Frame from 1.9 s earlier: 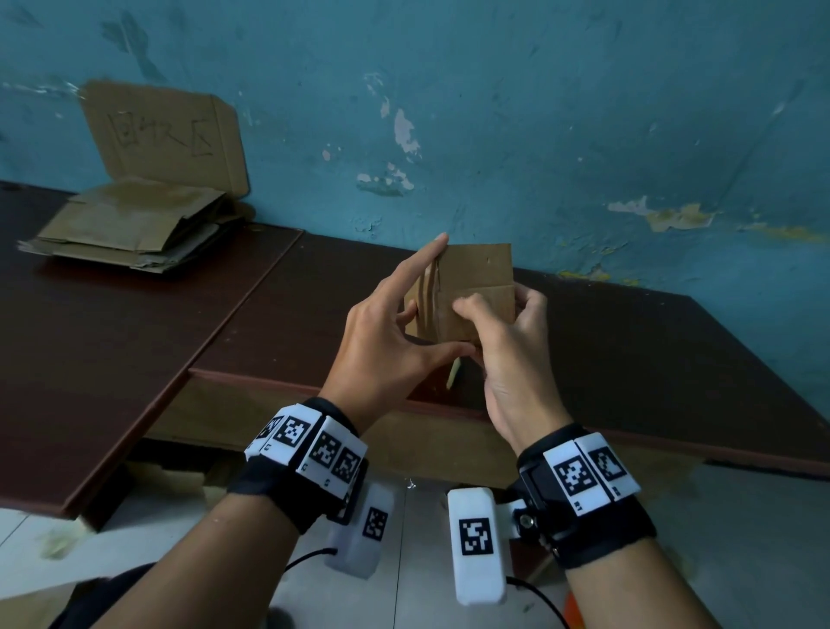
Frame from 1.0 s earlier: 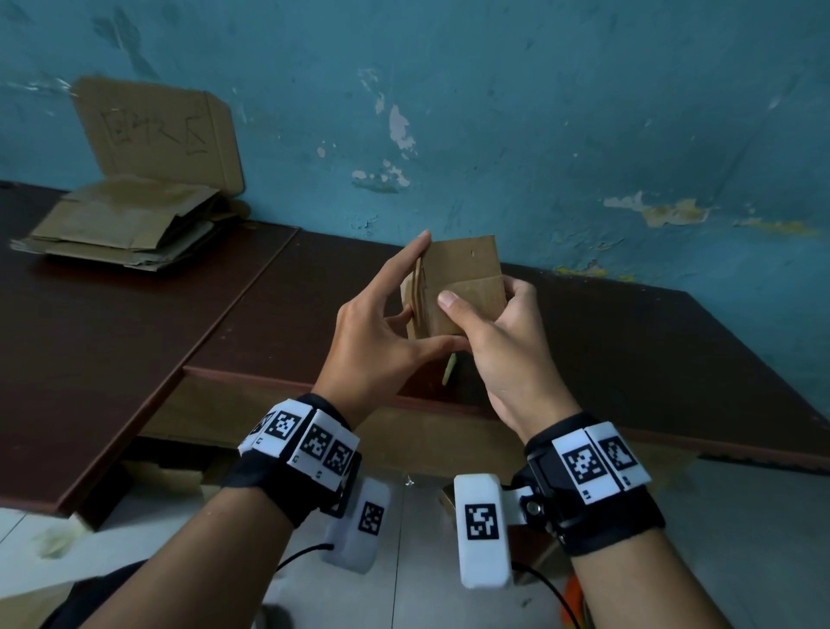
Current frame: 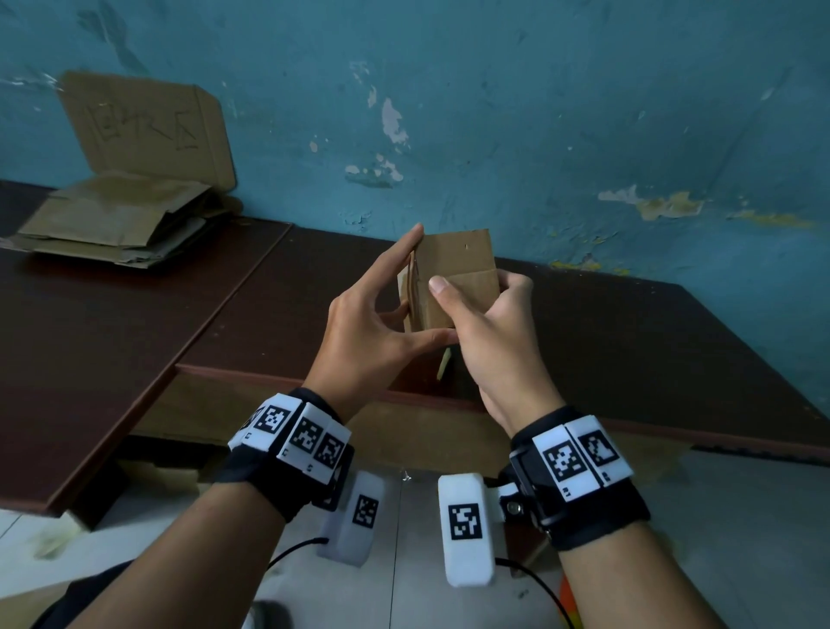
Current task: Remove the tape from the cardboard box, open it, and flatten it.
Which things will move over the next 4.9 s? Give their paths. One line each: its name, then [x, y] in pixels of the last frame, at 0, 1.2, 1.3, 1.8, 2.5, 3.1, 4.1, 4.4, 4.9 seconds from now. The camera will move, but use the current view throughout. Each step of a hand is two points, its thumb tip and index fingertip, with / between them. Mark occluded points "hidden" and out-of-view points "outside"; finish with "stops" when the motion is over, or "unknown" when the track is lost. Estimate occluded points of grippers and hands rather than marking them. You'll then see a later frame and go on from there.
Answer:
left hand: [459, 332]/[416, 230] [455, 331]/[410, 230] [457, 332]/[411, 231] [452, 331]/[403, 228] [427, 285]/[406, 225] [418, 274]/[406, 237] [425, 301]/[407, 246] [441, 327]/[414, 250] [422, 298]/[419, 247]
right hand: [436, 273]/[478, 268] [431, 272]/[475, 266] [429, 279]/[473, 269] [443, 288]/[466, 261] [427, 279]/[454, 255] [427, 293]/[434, 265] [435, 278]/[429, 271] [421, 294]/[436, 276] [428, 296]/[438, 274]

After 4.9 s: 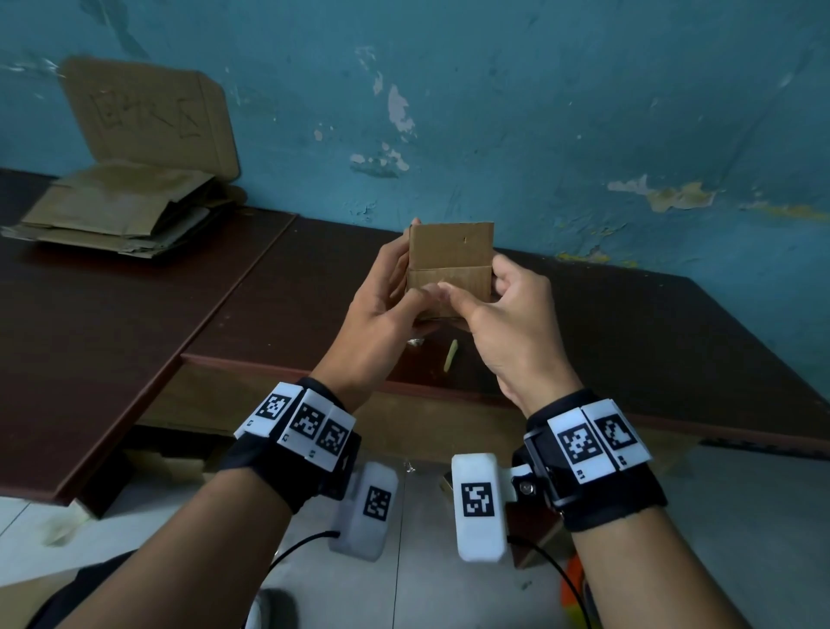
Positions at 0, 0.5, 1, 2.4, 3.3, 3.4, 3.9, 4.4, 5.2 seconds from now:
left hand: [431, 288]/[427, 237] [428, 280]/[414, 233] [443, 294]/[422, 230] [446, 296]/[419, 230] [440, 292]/[413, 232] [445, 295]/[416, 233] [421, 282]/[422, 232] [439, 292]/[418, 230] [423, 277]/[403, 220]
right hand: [436, 287]/[447, 264] [453, 294]/[442, 271] [440, 274]/[452, 260] [442, 274]/[454, 254] [443, 272]/[450, 252] [437, 275]/[450, 252] [446, 286]/[453, 262] [453, 274]/[454, 261] [451, 281]/[449, 250]

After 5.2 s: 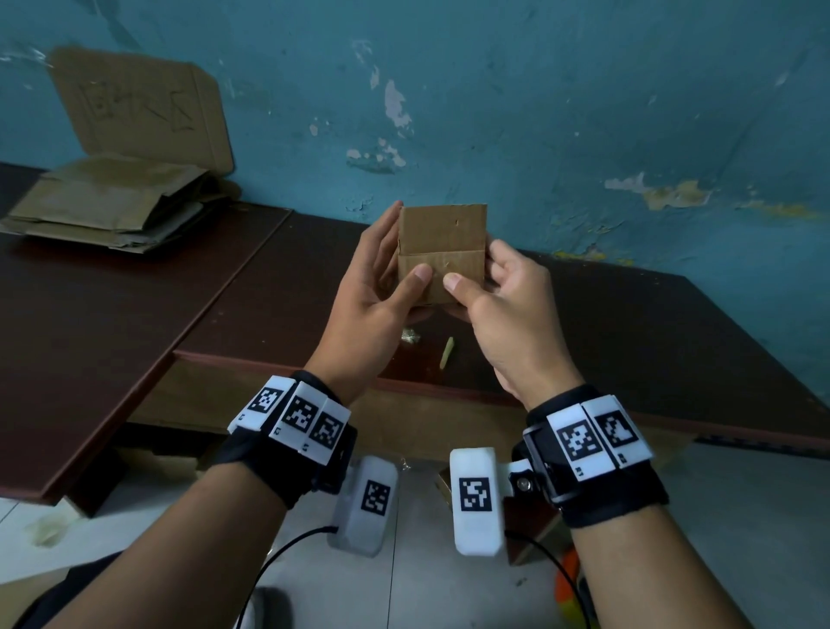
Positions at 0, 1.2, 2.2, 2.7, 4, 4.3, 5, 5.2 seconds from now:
left hand: [420, 273]/[399, 215] [420, 270]/[402, 230] [416, 267]/[412, 230] [434, 285]/[410, 224] [432, 289]/[407, 223] [427, 275]/[417, 229] [431, 292]/[403, 224] [432, 286]/[411, 220]
right hand: [447, 278]/[446, 246] [434, 276]/[454, 236] [430, 280]/[459, 242] [436, 267]/[459, 244] [442, 262]/[466, 240] [440, 276]/[466, 242] [444, 270]/[466, 238] [440, 279]/[464, 240]

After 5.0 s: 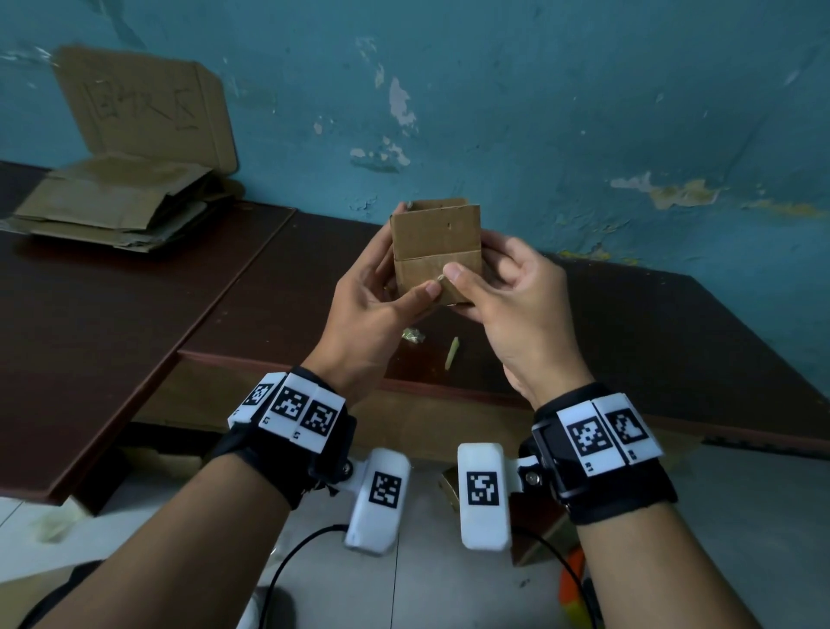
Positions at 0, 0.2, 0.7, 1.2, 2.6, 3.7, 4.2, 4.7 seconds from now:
small brown cardboard box: [437, 252] [436, 252] [439, 254] [436, 253] [441, 253] [456, 240] [439, 272] [434, 289]
left hand: [438, 292]/[409, 223] [439, 286]/[418, 219] [438, 287]/[411, 222] [435, 274]/[420, 225] [432, 279]/[413, 226] [438, 300]/[416, 215] [440, 252]/[404, 234] [415, 254]/[416, 235]
right hand: [450, 270]/[473, 238] [446, 279]/[471, 239] [454, 267]/[470, 240] [442, 280]/[469, 239] [446, 293]/[475, 239] [458, 282]/[474, 239] [458, 218]/[473, 244] [442, 258]/[461, 257]

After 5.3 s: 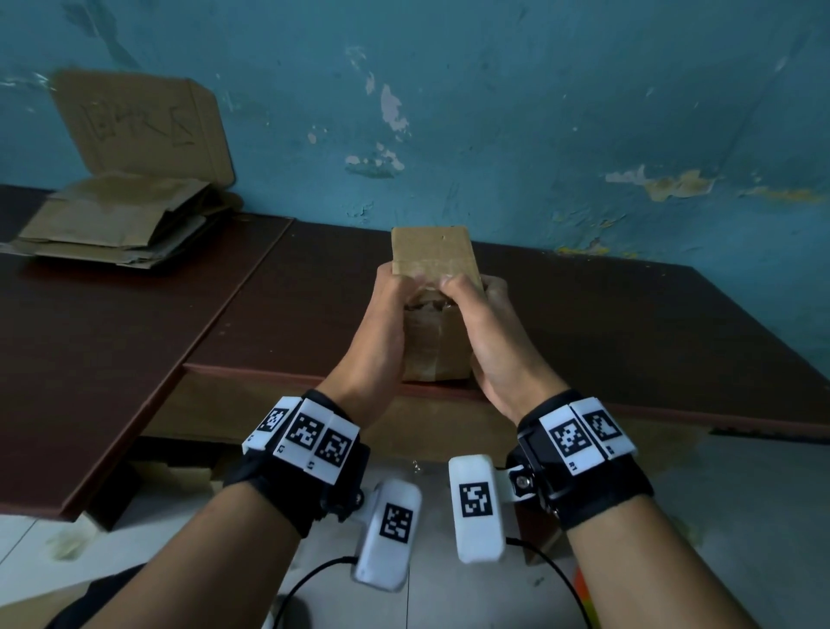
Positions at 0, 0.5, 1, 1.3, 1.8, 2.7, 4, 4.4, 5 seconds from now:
small brown cardboard box: [434, 302] [441, 303] [448, 307] [448, 309] [445, 311] [451, 311] [448, 308] [457, 306] [454, 313]
left hand: [424, 259]/[438, 262] [437, 272]/[429, 256] [452, 279]/[423, 248] [452, 277]/[418, 251] [446, 285]/[397, 257] [449, 280]/[404, 264] [438, 297]/[437, 268] [447, 297]/[441, 260] [440, 265]/[424, 248]
right hand: [426, 263]/[437, 268] [443, 265]/[443, 272] [445, 280]/[435, 278] [447, 287]/[440, 282] [442, 286]/[433, 285] [459, 291]/[433, 285] [441, 320]/[434, 307] [455, 311]/[443, 299] [480, 272]/[461, 270]

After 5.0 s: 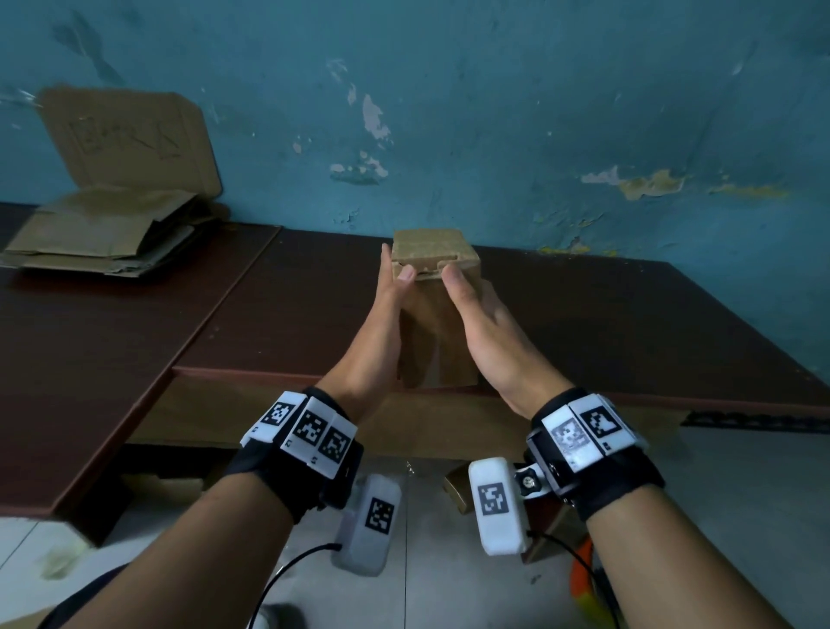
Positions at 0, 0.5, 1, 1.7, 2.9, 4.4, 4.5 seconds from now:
left hand: [419, 259]/[405, 246] [416, 276]/[410, 239] [413, 275]/[419, 254] [415, 261]/[415, 282] [405, 275]/[426, 263] [420, 272]/[400, 246] [422, 278]/[405, 243]
right hand: [457, 265]/[441, 266] [448, 281]/[446, 280] [437, 272]/[434, 282] [433, 274]/[434, 287] [451, 274]/[446, 287] [445, 275]/[454, 288] [449, 279]/[458, 289]

